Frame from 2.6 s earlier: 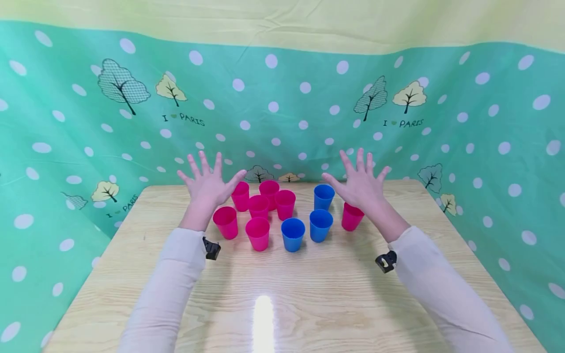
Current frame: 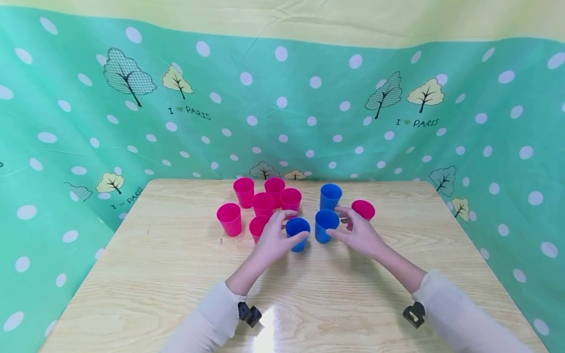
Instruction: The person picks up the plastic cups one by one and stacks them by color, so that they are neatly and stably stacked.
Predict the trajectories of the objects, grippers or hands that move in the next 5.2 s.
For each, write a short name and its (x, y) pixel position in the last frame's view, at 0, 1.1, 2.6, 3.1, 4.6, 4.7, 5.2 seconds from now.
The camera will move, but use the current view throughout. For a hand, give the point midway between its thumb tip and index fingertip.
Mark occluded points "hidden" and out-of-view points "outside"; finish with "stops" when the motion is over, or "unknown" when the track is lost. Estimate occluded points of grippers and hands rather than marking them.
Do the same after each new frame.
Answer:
blue plastic cup: (326, 226) (326, 225) (338, 254) stops
blue plastic cup: (298, 233) (300, 231) (298, 233) (300, 229) (320, 220) (323, 220) (331, 228)
left hand: (299, 223) (302, 227) (295, 230) (297, 227) (320, 216) (323, 216) (332, 223)
right hand: (329, 220) (321, 225) (332, 257) (330, 258) (331, 253) stops

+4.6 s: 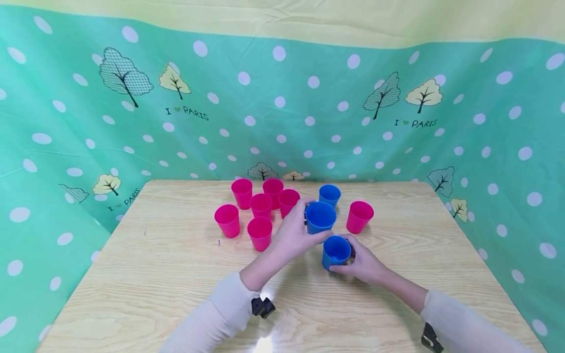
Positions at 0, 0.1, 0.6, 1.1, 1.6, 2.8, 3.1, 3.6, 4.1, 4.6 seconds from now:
blue plastic cup: (335, 253) (335, 254) (336, 256) (335, 259) (334, 264) hidden hidden hidden (335, 266) (336, 262)
blue plastic cup: (320, 221) (322, 221) (330, 229) (335, 233) (339, 239) (337, 248) stops
left hand: (320, 217) (323, 217) (331, 224) (335, 227) (341, 233) (337, 245) (338, 248) (338, 249) (336, 242) (325, 208)

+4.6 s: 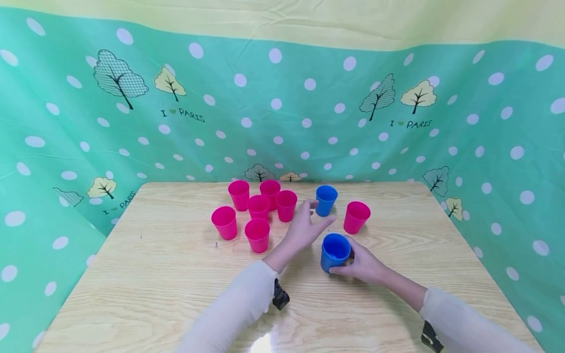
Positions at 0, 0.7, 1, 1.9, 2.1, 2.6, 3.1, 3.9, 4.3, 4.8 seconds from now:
blue plastic cup: (326, 200) (327, 198) (327, 199) (328, 197) (332, 196) (339, 191) (342, 192) (342, 205) (340, 212) (344, 223)
left hand: (323, 209) (322, 197) (319, 198) (325, 193) (329, 191) (337, 182) (340, 183) (342, 198) (340, 206) (345, 218)

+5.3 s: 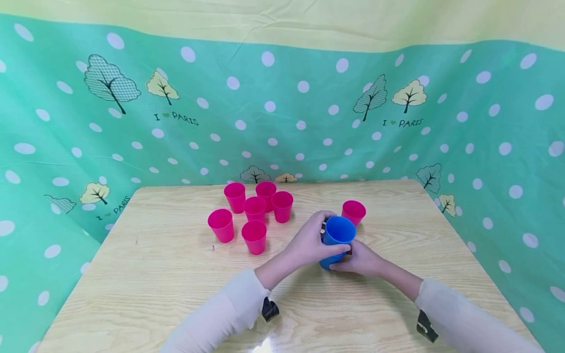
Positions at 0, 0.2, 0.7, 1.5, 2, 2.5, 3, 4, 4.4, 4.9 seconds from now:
left hand: (340, 232) (338, 235) (335, 241) (335, 244) (334, 244) (334, 244) (334, 244) (324, 242) (309, 238) (286, 235)

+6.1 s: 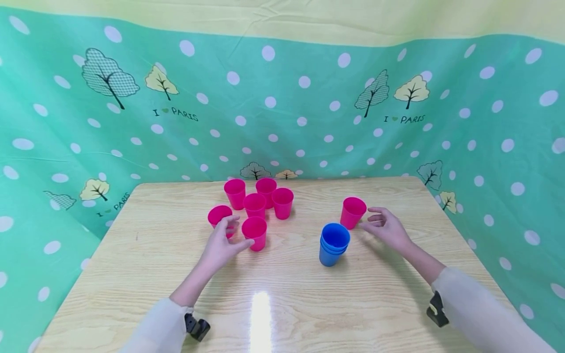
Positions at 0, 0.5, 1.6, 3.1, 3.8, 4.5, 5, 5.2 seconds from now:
pink plastic cup: (352, 213) (353, 212) (354, 212) (336, 201) (315, 202) (298, 212) (286, 227) (283, 234)
left hand: (241, 230) (246, 231) (252, 231) (252, 230) (254, 230) (249, 228) stops
right hand: (364, 218) (355, 214) (356, 213) (336, 201) (314, 202) (296, 211) (285, 224) (281, 232)

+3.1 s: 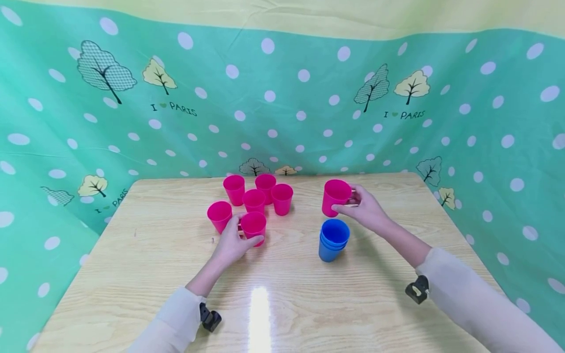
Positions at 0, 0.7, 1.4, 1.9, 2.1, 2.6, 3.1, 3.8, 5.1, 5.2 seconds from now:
pink plastic cup: (336, 197) (314, 197) (298, 208) (286, 222) (283, 229) (278, 238) (280, 246) (280, 246) (275, 245) (275, 246)
pink plastic cup: (253, 228) (255, 229) (251, 228) (249, 227) (250, 227) (250, 225) (252, 223) (254, 220) (260, 216) (262, 217)
left hand: (251, 226) (253, 226) (249, 224) (248, 224) (247, 223) (249, 222) (250, 220) (252, 217) (258, 213) (260, 214)
right hand: (336, 197) (314, 198) (296, 207) (284, 220) (281, 228) (276, 240) (277, 245) (278, 245) (271, 244) (271, 245)

